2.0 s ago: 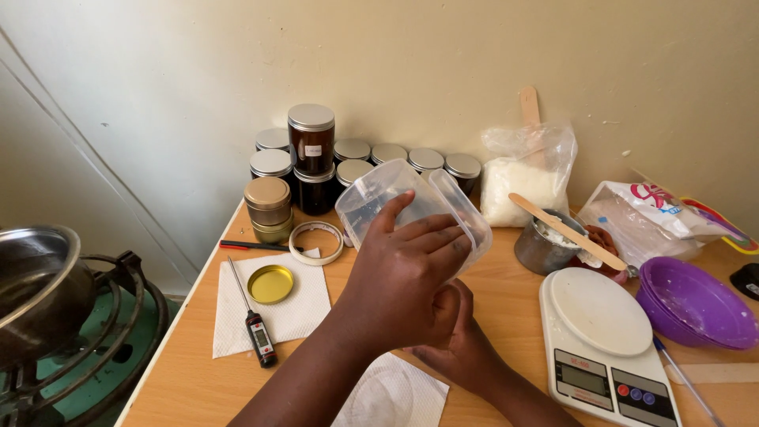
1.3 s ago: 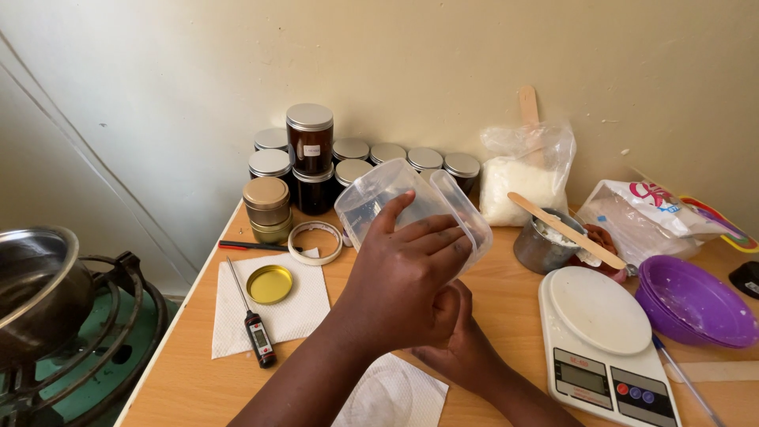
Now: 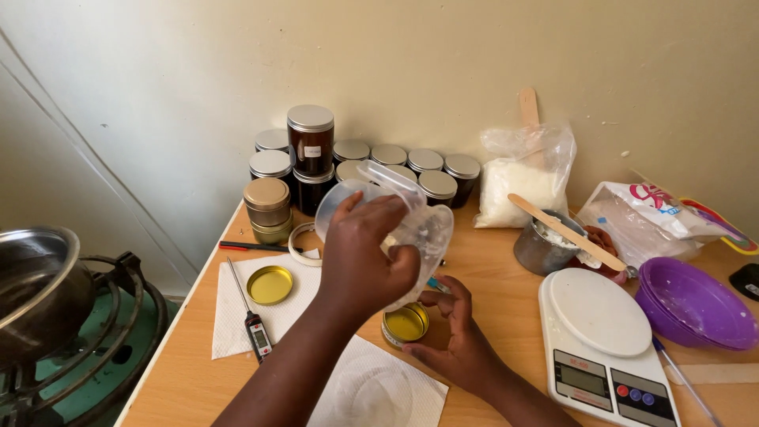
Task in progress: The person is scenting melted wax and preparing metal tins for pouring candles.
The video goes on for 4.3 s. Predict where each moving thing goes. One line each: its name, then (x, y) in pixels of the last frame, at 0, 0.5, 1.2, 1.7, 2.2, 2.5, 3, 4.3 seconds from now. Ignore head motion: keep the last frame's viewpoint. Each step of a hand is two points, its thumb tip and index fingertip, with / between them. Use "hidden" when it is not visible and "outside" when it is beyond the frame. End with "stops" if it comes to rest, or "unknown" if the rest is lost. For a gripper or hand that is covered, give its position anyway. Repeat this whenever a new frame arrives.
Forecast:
clear plastic measuring jug: (387, 235) (381, 237) (365, 233) (368, 240) (370, 238) (366, 235) (364, 235) (371, 231)
left hand: (399, 252)/(411, 223) (366, 221)/(386, 198) (347, 211)/(363, 207) (383, 243)/(397, 210) (386, 246)/(397, 219) (377, 238)/(384, 220) (375, 236)/(382, 221) (388, 248)/(394, 231)

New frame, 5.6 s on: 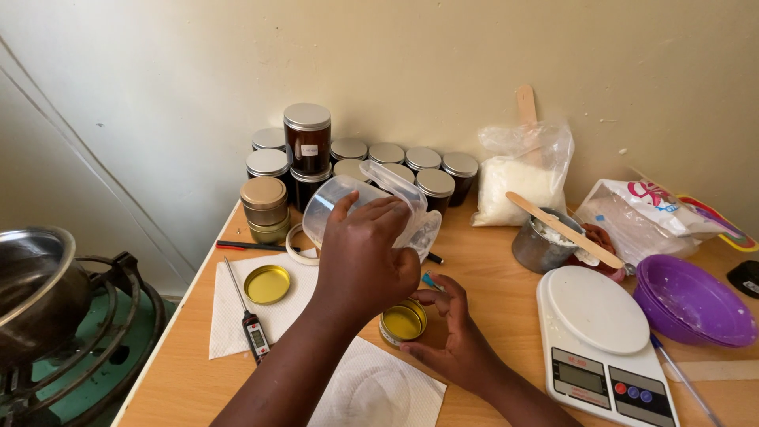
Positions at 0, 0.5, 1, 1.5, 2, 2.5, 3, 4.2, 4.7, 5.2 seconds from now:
clear plastic measuring jug: (372, 225) (374, 226) (374, 223) (375, 223) (374, 224) (373, 224) (373, 235) (282, 295) (243, 297) (233, 293)
left hand: (393, 256)/(395, 243) (396, 256)/(405, 234) (395, 257)/(402, 240) (396, 257)/(403, 241) (396, 256)/(408, 229) (394, 257)/(404, 235) (384, 245)/(396, 213) (222, 264)/(225, 252) (160, 276)/(182, 264) (149, 284)/(163, 280)

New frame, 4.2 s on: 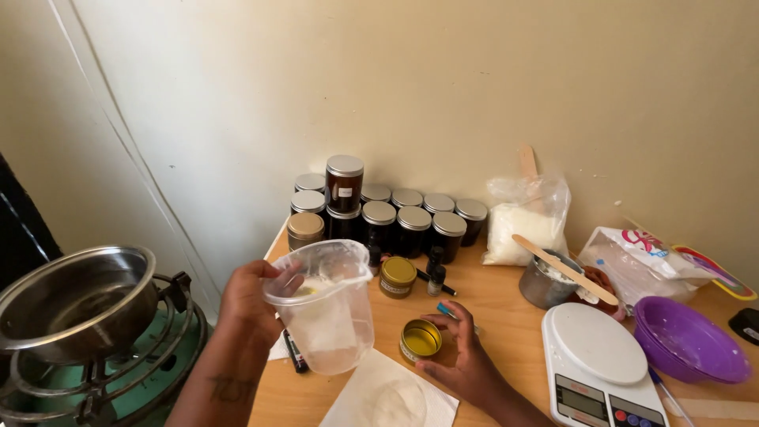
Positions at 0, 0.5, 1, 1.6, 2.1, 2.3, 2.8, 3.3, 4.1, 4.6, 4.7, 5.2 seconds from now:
clear plastic measuring jug: (323, 306) (289, 304) (279, 301) (287, 304) (279, 301) (276, 300) (275, 299) (272, 298) (270, 298) (277, 300) (275, 297) (193, 358)
left hand: (279, 276)/(280, 268) (233, 283)/(246, 276) (220, 291)/(229, 289) (229, 296)/(234, 298) (222, 296)/(227, 296) (219, 294)/(223, 294) (218, 294)/(222, 296) (216, 294)/(221, 294) (213, 293)/(220, 293) (219, 291)/(230, 288) (216, 288)/(219, 293) (139, 314)/(153, 316)

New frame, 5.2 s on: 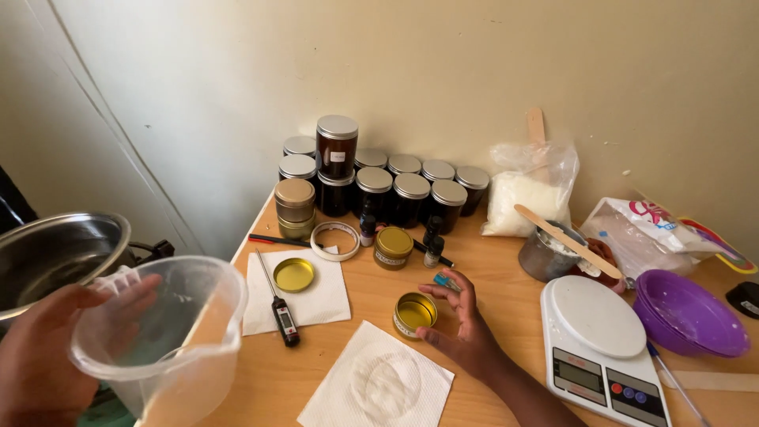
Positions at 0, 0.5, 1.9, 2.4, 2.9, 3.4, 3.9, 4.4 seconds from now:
clear plastic measuring jug: (168, 342) (192, 339) stops
stained white paper towel: (378, 381) (378, 381) (387, 363) (366, 355) (336, 345) (329, 398) (376, 399) (368, 418)
left hand: (107, 293)/(124, 294) (134, 252)/(180, 291) (370, 397)/(374, 384) unknown
right hand: (419, 332)/(444, 274) (422, 331)/(445, 275) (458, 322)/(454, 290) (373, 424)/outside (287, 411)/(311, 378) (392, 405)/(385, 359) (400, 387)/(407, 379) (434, 384)/(416, 393)

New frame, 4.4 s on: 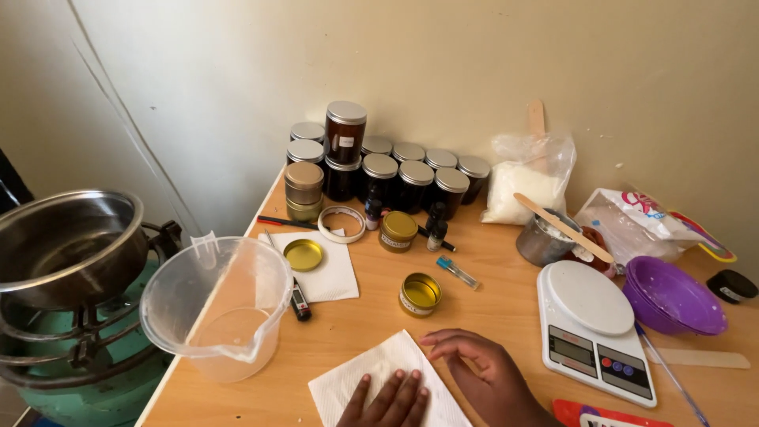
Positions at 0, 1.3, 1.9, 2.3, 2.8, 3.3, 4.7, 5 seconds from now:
stained white paper towel: (382, 385) (406, 329) stops
left hand: (419, 406)/(424, 385) (423, 321)/(400, 268) (427, 327)/(398, 266) (428, 328)/(397, 266) (426, 329)/(401, 270) (428, 330)/(397, 266) stops
right hand: (446, 352)/(429, 360) (415, 311)/(434, 255) (414, 315)/(439, 251) (415, 311)/(438, 255) (414, 316)/(439, 250) (415, 309)/(439, 252) stops

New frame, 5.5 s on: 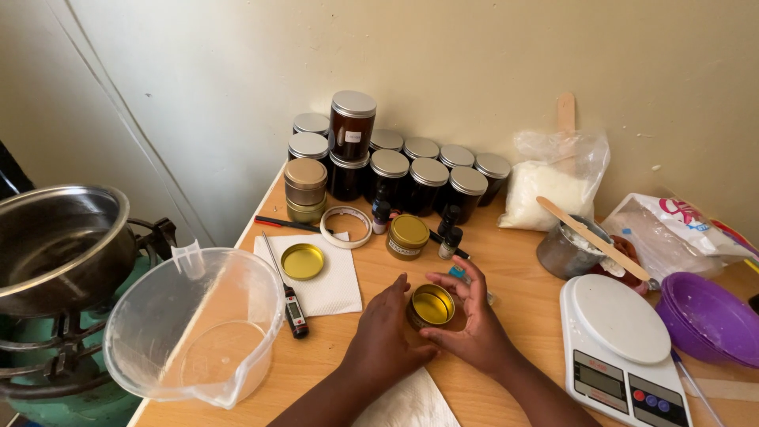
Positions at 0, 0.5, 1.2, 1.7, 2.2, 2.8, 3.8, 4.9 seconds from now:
gold tin lid: (302, 261) (302, 261) (302, 261) (302, 261) (302, 253) (339, 258) (336, 273) (336, 273)
black digital probe thermometer: (293, 307) (293, 307) (293, 307) (293, 307) (293, 307) (293, 307) (299, 317) (516, 222)
left hand: (435, 350)/(403, 277) (438, 352)/(403, 276) (435, 349)/(403, 277) (433, 351)/(404, 275) (336, 291)/(325, 246) (335, 295)/(345, 281) (448, 406)/(446, 405) (417, 333)/(400, 288)
right hand: (422, 332)/(454, 261) (424, 330)/(456, 261) (424, 332)/(455, 261) (423, 328)/(456, 261) (458, 298)/(468, 259) (464, 293)/(461, 261) (290, 328)/(303, 313) (524, 212)/(521, 209)

